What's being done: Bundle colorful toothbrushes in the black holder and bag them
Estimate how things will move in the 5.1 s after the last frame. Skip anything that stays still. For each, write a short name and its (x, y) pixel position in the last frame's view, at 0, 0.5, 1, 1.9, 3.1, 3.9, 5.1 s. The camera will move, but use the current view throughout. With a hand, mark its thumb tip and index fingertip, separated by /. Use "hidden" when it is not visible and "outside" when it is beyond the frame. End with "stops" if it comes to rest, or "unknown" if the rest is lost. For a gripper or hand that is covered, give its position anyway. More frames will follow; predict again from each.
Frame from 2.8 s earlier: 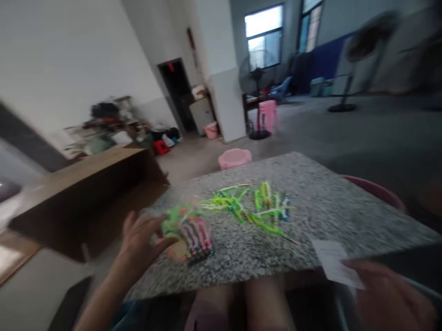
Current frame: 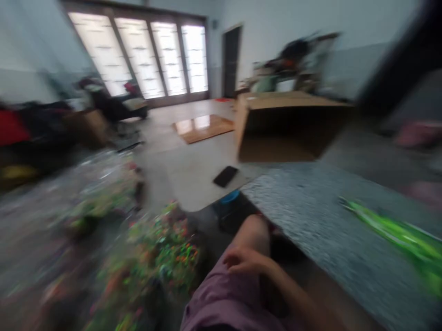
bunch of loose green toothbrushes: (397, 237) (397, 237) (397, 237) (418, 281) (438, 273) outside outside

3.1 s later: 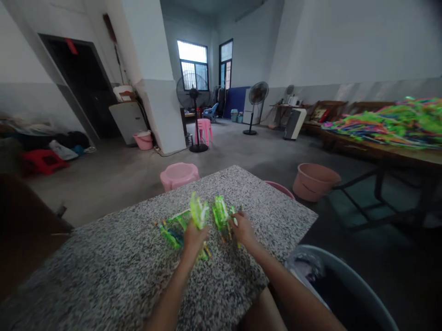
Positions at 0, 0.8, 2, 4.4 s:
bunch of loose green toothbrushes: (204, 222) (216, 227) (220, 226) (212, 220)
left hand: (202, 228)/(197, 223) (197, 215)/(195, 209) (165, 194)/(166, 191) (210, 221)/(208, 225)
right hand: (232, 219)/(232, 216) (255, 214)/(251, 214) (190, 233)/(189, 236) (233, 214)/(237, 212)

